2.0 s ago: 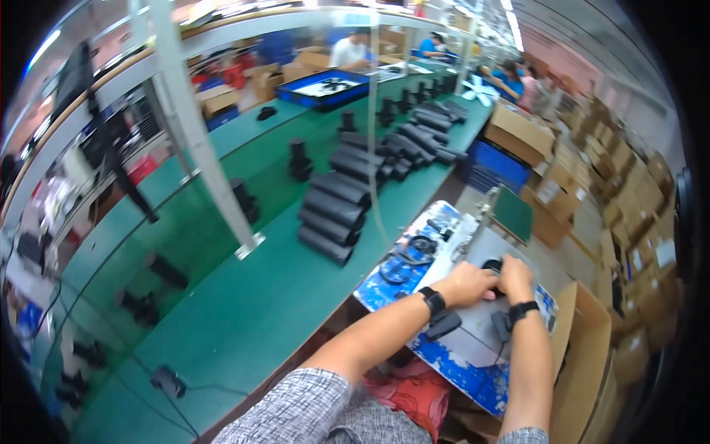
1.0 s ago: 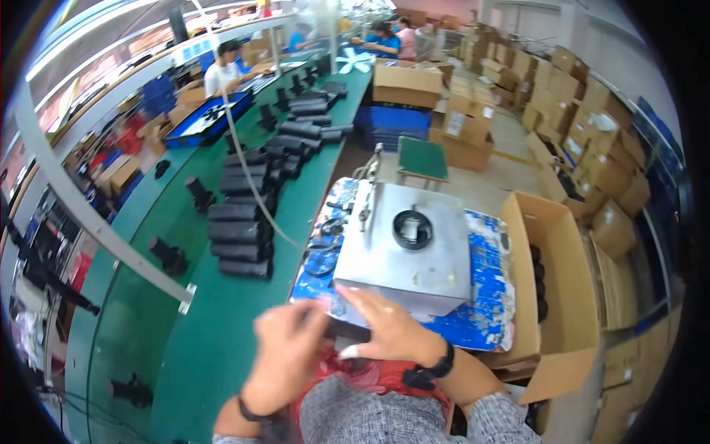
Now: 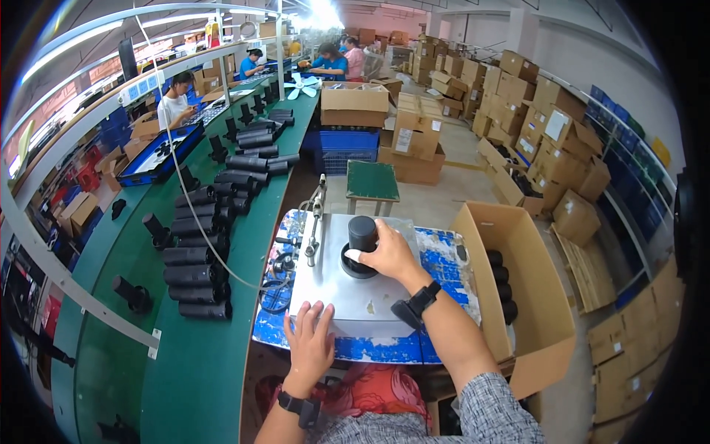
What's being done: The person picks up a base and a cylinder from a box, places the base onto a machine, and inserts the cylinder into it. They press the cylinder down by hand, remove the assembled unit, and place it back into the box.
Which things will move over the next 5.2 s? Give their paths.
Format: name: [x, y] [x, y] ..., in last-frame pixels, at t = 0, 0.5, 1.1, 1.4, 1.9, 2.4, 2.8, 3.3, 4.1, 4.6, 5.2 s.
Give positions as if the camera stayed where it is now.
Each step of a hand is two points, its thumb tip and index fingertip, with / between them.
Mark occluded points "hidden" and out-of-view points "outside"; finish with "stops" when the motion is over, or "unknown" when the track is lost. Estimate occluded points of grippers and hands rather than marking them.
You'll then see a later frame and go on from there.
black plastic cylinder: [362, 238] [366, 238] [365, 238] [366, 238] [398, 204] [293, 374] [122, 369] hidden hidden hidden hidden
black round plastic base: [359, 262] [359, 262] [359, 262] [359, 262] [378, 225] [292, 338] [136, 373] hidden hidden hidden hidden
left hand: [329, 338]/[331, 308] [277, 291]/[286, 270] [283, 247]/[281, 240] [288, 247]/[285, 238] [275, 259]/[268, 238] [322, 411]/[300, 400] [124, 361]/[106, 363] [118, 334]/[101, 330] [436, 373]/[455, 361] [430, 374]/[448, 364] [436, 369]/[455, 356]
right hand: [356, 252]/[370, 228] [356, 255]/[369, 228] [351, 258]/[369, 236] [354, 256]/[370, 234] [380, 217]/[395, 194] [305, 386]/[298, 382] [416, 343]/[420, 336] [495, 342]/[497, 337] [478, 323]/[483, 319] [448, 320]/[457, 308] [454, 320]/[464, 309]

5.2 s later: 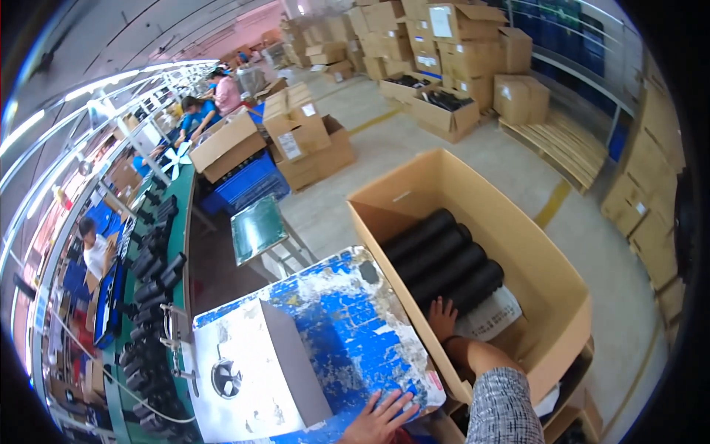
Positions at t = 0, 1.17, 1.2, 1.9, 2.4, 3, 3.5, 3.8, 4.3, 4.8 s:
bunch of black round bases: [472, 291] [480, 287] [480, 287] [460, 294] [330, 317] [333, 338] [342, 335] stops
right hand: [429, 318]/[436, 299] [438, 317]/[437, 308] [437, 317]/[435, 308] [456, 301]/[434, 283] [335, 350]/[307, 343] [328, 344]/[306, 316] [379, 299]/[368, 284] [482, 283]/[483, 275] [440, 338]/[444, 310] [452, 304]/[451, 285]

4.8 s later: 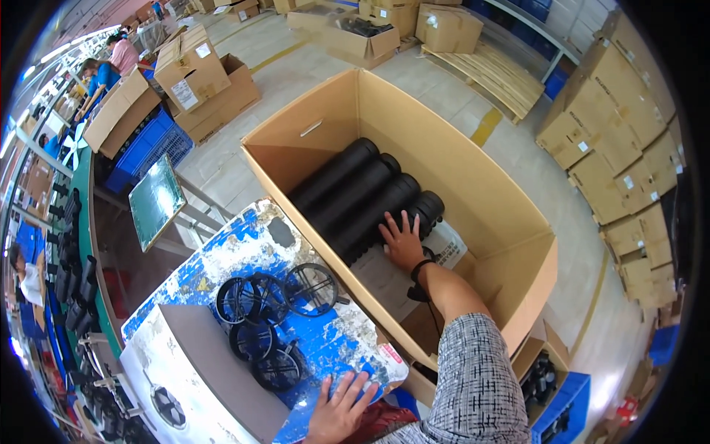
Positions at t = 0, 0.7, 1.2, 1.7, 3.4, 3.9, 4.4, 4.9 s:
bunch of black round bases: [410, 225] [409, 227] [395, 231] [402, 252] [320, 387] outside stops
black round plastic base: hidden hidden hidden hidden [313, 315] [287, 372] outside outside
left hand: [360, 404]/[374, 387] [363, 405]/[375, 387] [361, 406]/[373, 386] [368, 406]/[377, 378] outside outside outside outside
right hand: [386, 248]/[382, 226] [397, 239]/[414, 206] [386, 253]/[394, 217] [407, 263]/[400, 234] [339, 372]/[308, 362] [313, 408]/[303, 405] outside outside

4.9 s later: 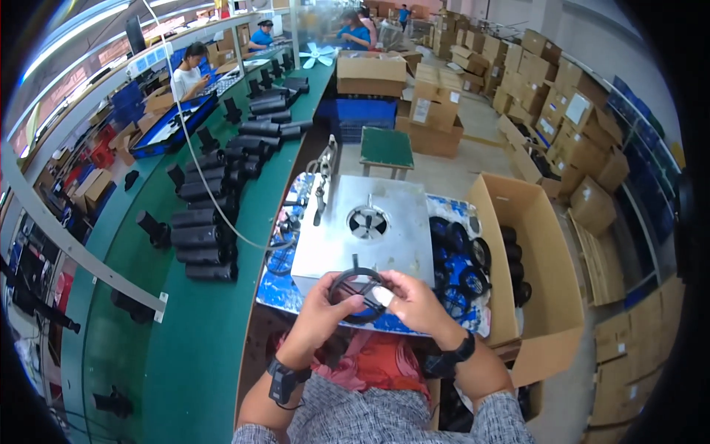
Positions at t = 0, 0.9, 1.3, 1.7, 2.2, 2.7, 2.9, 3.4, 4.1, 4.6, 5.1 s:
black round plastic base: [358, 295] [370, 219] [367, 222] [366, 222] [369, 226] [370, 224] [368, 224] [380, 220] [370, 220] stops
black plastic cylinder: [201, 238] [201, 238] [201, 238] [201, 238] [201, 238] [201, 238] [201, 238] [201, 238] [201, 238] [203, 240] [321, 267]
left hand: [363, 298]/[356, 275] [363, 219]/[352, 203] [361, 217]/[353, 207] [282, 213]/[283, 210] [282, 194]/[292, 207] [349, 225]/[348, 212] [370, 241]/[370, 224] [380, 241]/[378, 232] [182, 250]/[185, 221] [197, 248]/[201, 225] [316, 297]/[341, 288]
right hand: [382, 296]/[375, 278] [376, 224]/[392, 205] [378, 225]/[387, 203] [361, 241]/[374, 201] [371, 248]/[377, 202] [378, 229]/[379, 203] [376, 222]/[378, 207] [391, 217]/[389, 202] [396, 241]/[400, 229] [399, 324]/[402, 313] [336, 315]/[340, 258]

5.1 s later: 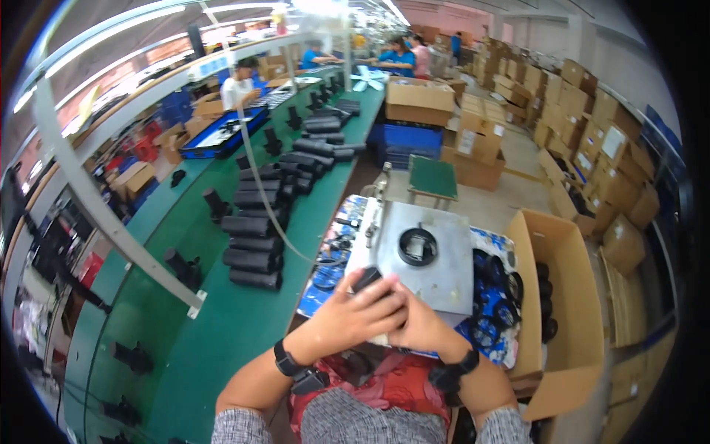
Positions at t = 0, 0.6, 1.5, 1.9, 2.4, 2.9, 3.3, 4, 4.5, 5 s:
black plastic cylinder: [371, 286] [432, 223] [439, 221] [432, 219] [454, 223] [454, 272] [453, 271] [475, 302] [466, 316] [462, 247]
silver metal press machine: [410, 262] [410, 262] [410, 262] [410, 262] [410, 262] [410, 262] [410, 262] [408, 267] [406, 276] [409, 277]
left hand: [363, 313]/[387, 307] [369, 320]/[382, 298] [420, 265]/[413, 264] [422, 262]/[415, 262] [383, 240]/[383, 235] [332, 233]/[338, 226] [343, 231]/[349, 221] [345, 275]/[345, 264] [346, 292]/[345, 280] [343, 306]/[340, 291]
right hand: [378, 331]/[388, 281] [421, 224]/[436, 206] [428, 240]/[433, 226] [430, 239]/[432, 230] [443, 240]/[442, 222] [454, 265]/[448, 261] [452, 266]/[447, 258] [494, 283]/[474, 279] [480, 299]/[466, 299] [459, 240]/[471, 221]

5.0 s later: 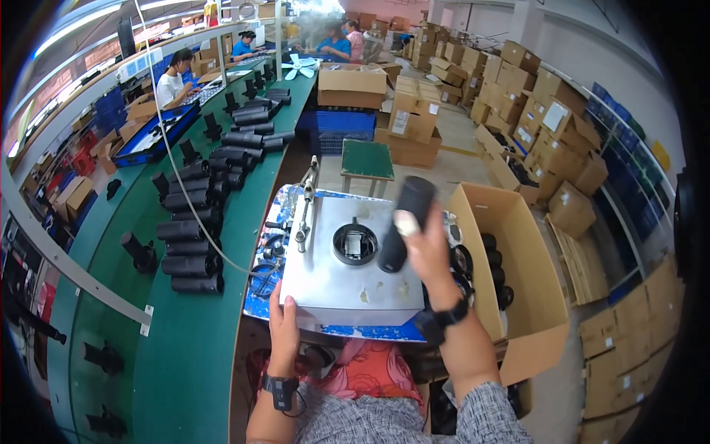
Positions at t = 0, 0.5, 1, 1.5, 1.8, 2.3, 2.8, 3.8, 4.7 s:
black round plastic base: [355, 244] [355, 244] [355, 244] [355, 244] [355, 244] [355, 244] [363, 230] hidden hidden
black plastic cylinder: [405, 224] [358, 225] [363, 224] [364, 227] [362, 227] [361, 227] [377, 212] [104, 367] hidden
left hand: [288, 299]/[283, 283] [266, 330]/[254, 316] [278, 265]/[280, 251] [279, 226]/[278, 219] [281, 229]/[279, 224] [279, 228]/[276, 220] [260, 246]/[255, 229] [84, 357]/[72, 355] [259, 351]/[240, 336]
right hand: [401, 217]/[413, 197] [350, 232]/[367, 205] [352, 245]/[365, 217] [353, 241]/[367, 214] [352, 243]/[367, 217] [352, 244]/[365, 218] [368, 223]/[382, 197] [426, 321]/[425, 311] [456, 261]/[462, 259]

